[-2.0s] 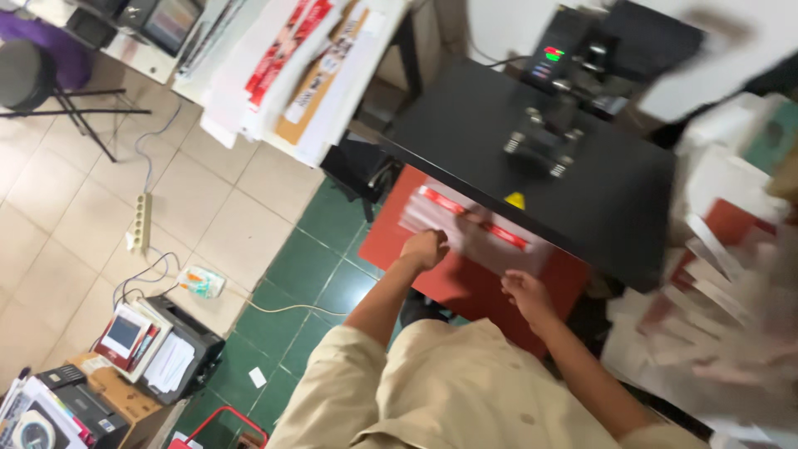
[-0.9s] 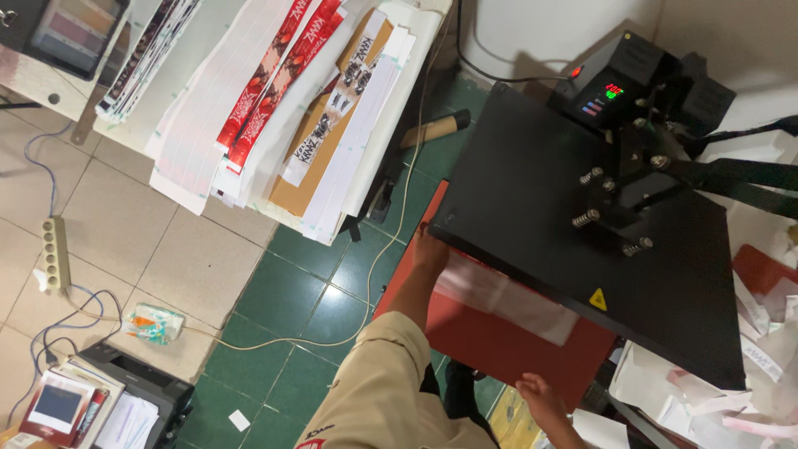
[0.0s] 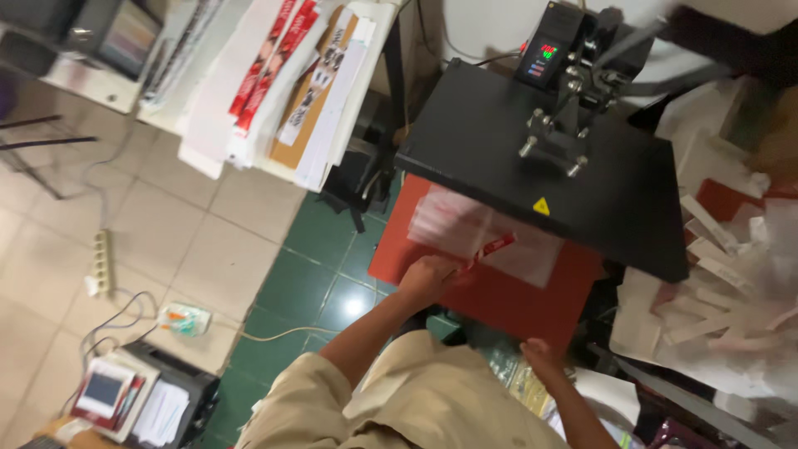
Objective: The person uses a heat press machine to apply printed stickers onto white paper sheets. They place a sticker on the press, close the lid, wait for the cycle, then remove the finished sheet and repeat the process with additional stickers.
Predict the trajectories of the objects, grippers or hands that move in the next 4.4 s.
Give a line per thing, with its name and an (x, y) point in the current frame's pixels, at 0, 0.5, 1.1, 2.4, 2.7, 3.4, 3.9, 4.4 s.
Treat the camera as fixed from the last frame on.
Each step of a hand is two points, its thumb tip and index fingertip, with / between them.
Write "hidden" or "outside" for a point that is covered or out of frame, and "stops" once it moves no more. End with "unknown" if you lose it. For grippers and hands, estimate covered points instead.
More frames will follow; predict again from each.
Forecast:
red printed strip: (487, 251) (345, 291) outside (267, 49) (234, 10) outside (265, 48) (263, 57)
left hand: (452, 274)/(455, 270) (310, 271)/(316, 269) outside (259, 114)/(259, 113) (229, 19)/(230, 21) (247, 54)/(251, 46) (244, 113)/(248, 110) (326, 178)/(312, 158)
right hand: (514, 334)/(521, 331) (508, 360)/(513, 360) (471, 348)/(474, 347) (442, 331)/(456, 328) (431, 321)/(443, 320) (336, 182)/(336, 181) (405, 234)/(406, 237) (389, 244)/(388, 246)

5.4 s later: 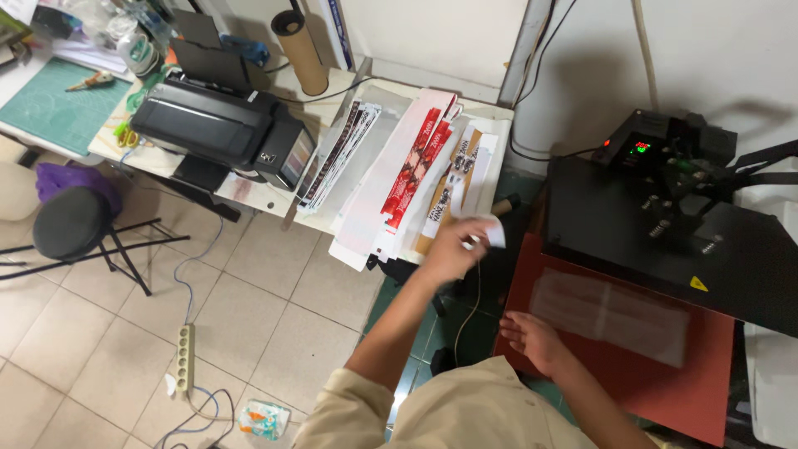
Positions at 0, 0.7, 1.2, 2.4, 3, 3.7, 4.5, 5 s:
narrow white paper strip: (489, 228) (648, 365) (660, 366) (691, 313) stops
translucent stained liner sheet: (608, 316) (608, 316) (608, 316) (621, 330) (620, 334) (634, 330) (656, 326) (669, 320)
left hand: (486, 246)/(495, 227) (649, 366)/(647, 354) (597, 346)/(598, 342) (542, 322)/(525, 295) (563, 342)/(543, 314) (560, 338)/(540, 310) (564, 335)/(544, 308) (566, 390)/(556, 386)
right hand: (516, 313)/(506, 313) (610, 364)/(588, 347) (749, 400)/(738, 390) (662, 349)/(692, 355) (618, 363)/(635, 345) (620, 360)/(635, 342) (623, 356)/(638, 338) (600, 391)/(603, 375)

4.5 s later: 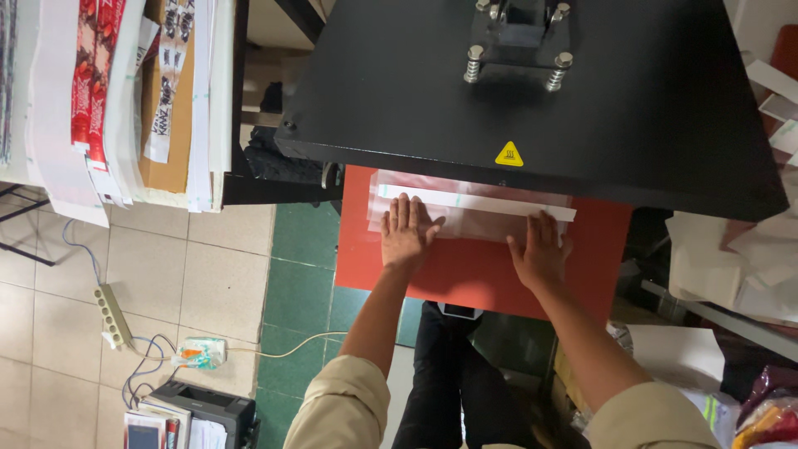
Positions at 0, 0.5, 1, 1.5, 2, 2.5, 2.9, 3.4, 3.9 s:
red heat press tray: (481, 242) (481, 242) (474, 232) (479, 211) (483, 197) (439, 217) stops
black heat press lid with handle: (521, 87) (521, 87) (521, 87) (521, 87) (521, 87) (532, 69) (505, 108) (494, 120) (491, 130)
left hand: (437, 225)/(413, 195) (446, 286)/(438, 283) (466, 287)/(467, 283) (468, 259)/(473, 259) (488, 243)/(485, 227) outside (569, 84)/(555, 60) (499, 213)/(494, 205) (496, 221)/(493, 219)
right hand: (508, 235)/(529, 209) (475, 284)/(482, 264) (497, 329)/(498, 312) (489, 321)/(492, 303) (496, 296)/(501, 275) outside (620, 84)/(628, 58) (513, 225)/(517, 194) (508, 236)/(510, 211)

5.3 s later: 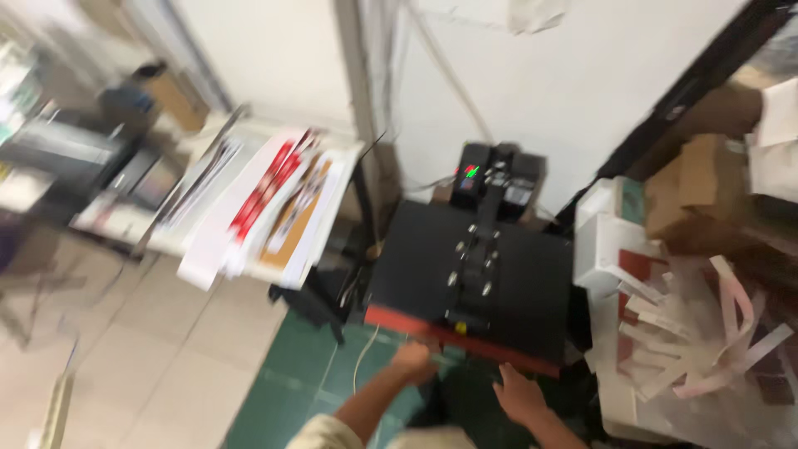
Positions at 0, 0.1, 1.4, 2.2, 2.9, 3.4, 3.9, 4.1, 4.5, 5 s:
left hand: (435, 367)/(437, 350) (424, 379)/(422, 362) (267, 348)/(267, 340) (245, 266)/(236, 260) (255, 251)/(249, 247) (249, 240)/(250, 239) (263, 247)/(268, 247) (250, 249)/(254, 249) (234, 243)/(237, 243) (258, 251)/(260, 250)
right hand: (494, 386)/(502, 368) (485, 392)/(492, 376) (333, 332)/(332, 330) (308, 266)/(309, 252) (334, 276)/(339, 267) (331, 278)/(335, 271) (289, 269)/(292, 267) (281, 273)/(283, 273) (293, 278)/(296, 281) (280, 248)/(269, 262)

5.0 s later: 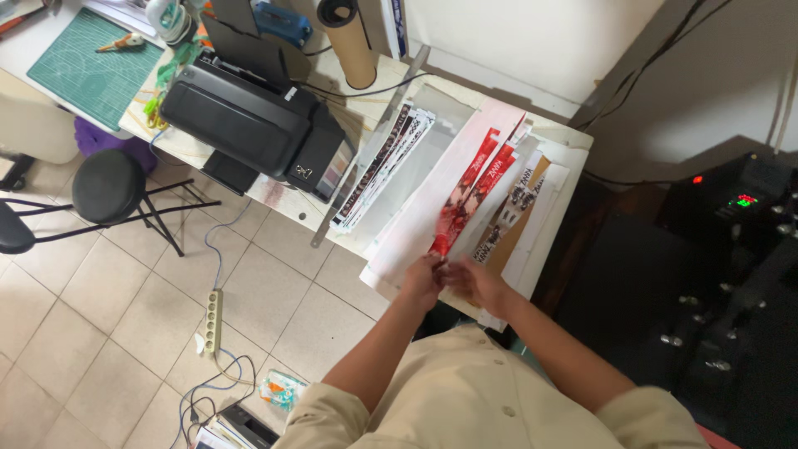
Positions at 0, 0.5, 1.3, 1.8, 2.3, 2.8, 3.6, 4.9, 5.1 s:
bunch of red printed strips: (475, 200) (467, 205) (474, 198) (473, 197) (474, 200) (442, 245) (365, 205) (253, 120) (244, 117)
left hand: (437, 253)/(439, 252) (426, 255)/(425, 252) (448, 257)/(428, 235) (446, 255)/(435, 239) (450, 244)/(448, 244) (418, 279)/(422, 282) (295, 230)/(298, 226) (240, 118)/(232, 102) (245, 117)/(233, 99)
right hand: (464, 256)/(449, 269) (474, 147)/(478, 146) (454, 224)/(470, 209) (454, 236)/(464, 221) (461, 241)/(454, 246) (464, 205)/(459, 207) (433, 187)/(434, 177) (348, 183)/(382, 170) (400, 224)/(432, 222)

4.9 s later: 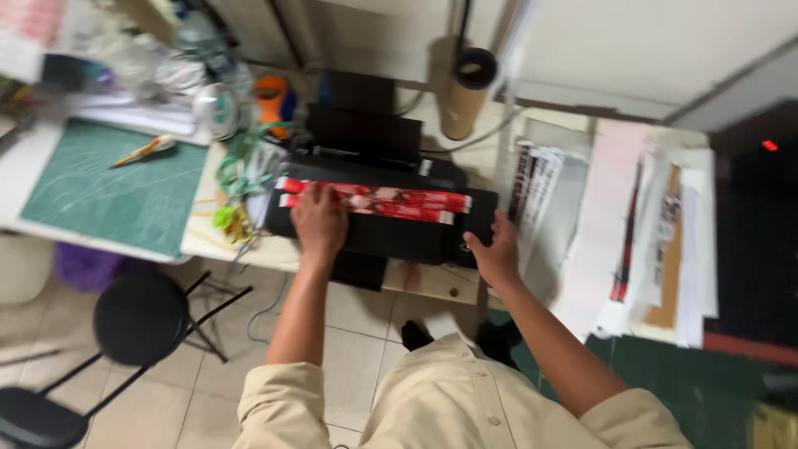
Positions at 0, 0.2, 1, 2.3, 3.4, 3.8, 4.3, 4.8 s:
wide pale pink paper sheet: (598, 224) (598, 224) (601, 220) (602, 228) (649, 266) (737, 248) (576, 290) (406, 351)
left hand: (344, 201)/(330, 186) (361, 200)/(344, 183) (562, 279)/(547, 268) (563, 277)/(547, 273) (608, 240)/(606, 238) (703, 265)/(697, 249) (515, 321)/(504, 299) (335, 386)/(332, 362)
right hand: (469, 236)/(498, 213) (532, 262)/(559, 250) (573, 275)/(568, 270) (598, 263)/(584, 265) (687, 295)/(672, 272) (731, 301)/(676, 292) (632, 263)/(622, 250) (492, 292)/(483, 273)

